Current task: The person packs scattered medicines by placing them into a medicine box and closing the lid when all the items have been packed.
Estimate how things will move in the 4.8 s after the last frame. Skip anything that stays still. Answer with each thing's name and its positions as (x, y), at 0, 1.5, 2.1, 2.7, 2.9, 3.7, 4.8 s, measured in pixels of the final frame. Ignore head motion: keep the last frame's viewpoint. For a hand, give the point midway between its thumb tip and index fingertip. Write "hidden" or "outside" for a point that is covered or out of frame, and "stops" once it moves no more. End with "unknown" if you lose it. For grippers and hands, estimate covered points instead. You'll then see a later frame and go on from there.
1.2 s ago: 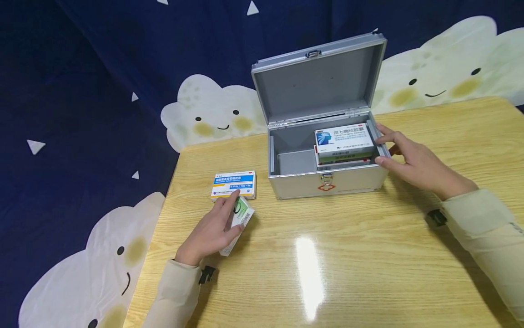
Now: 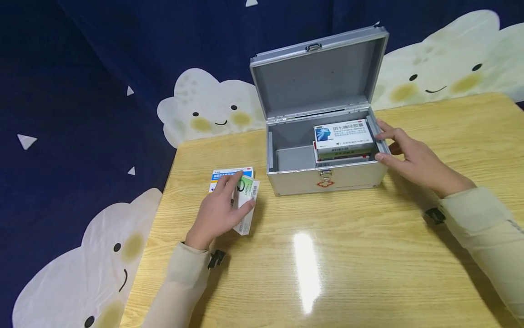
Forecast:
green and white medicine carton: (245, 206) (260, 163) (273, 143) (284, 135) (286, 136) (292, 141) (294, 148)
left hand: (250, 186) (261, 143) (273, 122) (284, 114) (287, 116) (295, 122) (300, 139)

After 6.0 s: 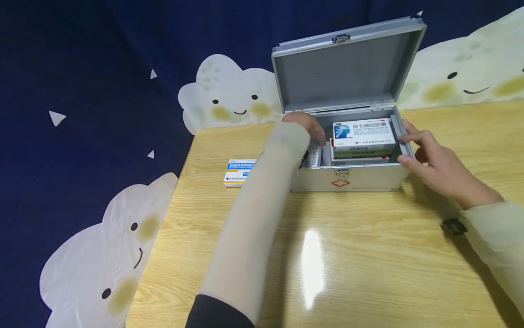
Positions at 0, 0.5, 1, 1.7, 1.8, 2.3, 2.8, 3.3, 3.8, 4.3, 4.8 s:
left hand: (317, 139) (317, 138) (318, 142) (314, 142) (315, 144) (315, 145) (314, 145) (314, 141) (318, 135) (321, 125) (317, 126)

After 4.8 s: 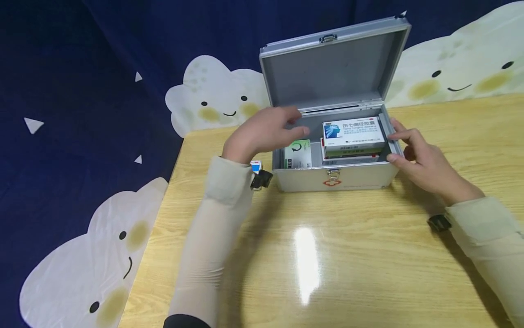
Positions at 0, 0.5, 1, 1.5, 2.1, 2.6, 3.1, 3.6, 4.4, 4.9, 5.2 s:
blue, yellow and white medicine carton: (255, 168) (255, 168) (255, 168) (255, 168) (255, 168) (255, 168) (239, 180) (241, 179) stops
left hand: (307, 126) (289, 135) (262, 145) (252, 162) (250, 176) stops

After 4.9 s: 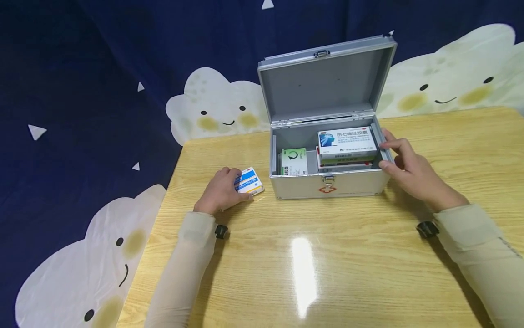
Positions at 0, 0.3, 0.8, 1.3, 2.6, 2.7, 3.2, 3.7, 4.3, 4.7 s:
left hand: (249, 185) (249, 184) (250, 183) (255, 181) (251, 179) (251, 178) (251, 179) (254, 175) (255, 174) (254, 165)

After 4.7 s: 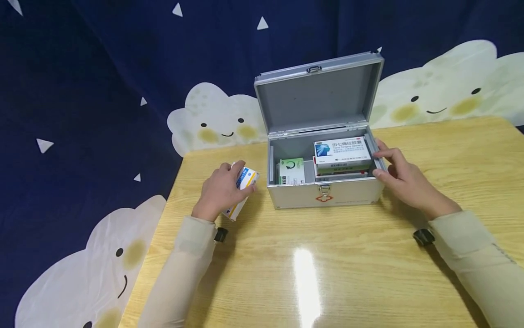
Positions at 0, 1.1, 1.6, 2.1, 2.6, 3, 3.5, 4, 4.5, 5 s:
blue, yellow and white medicine carton: (240, 190) (259, 164) (281, 150) (290, 146) (295, 144) (299, 149) (298, 154) (299, 157) (299, 161) (299, 163)
left hand: (252, 174) (267, 140) (288, 128) (294, 125) (301, 120) (303, 128) (302, 136) (305, 144) (308, 149) (305, 151)

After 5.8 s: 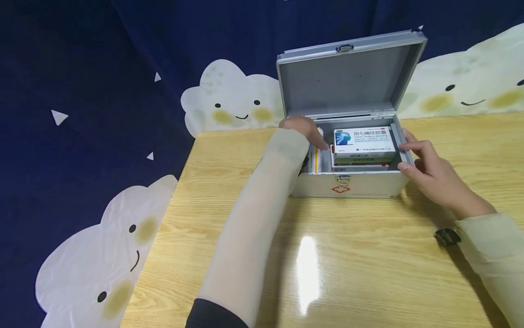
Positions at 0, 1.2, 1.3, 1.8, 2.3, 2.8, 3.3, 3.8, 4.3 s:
left hand: (319, 143) (312, 146) (312, 145) (315, 143) (316, 140) (320, 131) (308, 137) (297, 148) (288, 133)
right hand: (401, 154) (402, 154) (401, 155) (402, 155) (402, 155) (401, 155) (402, 156) (402, 153) (435, 129)

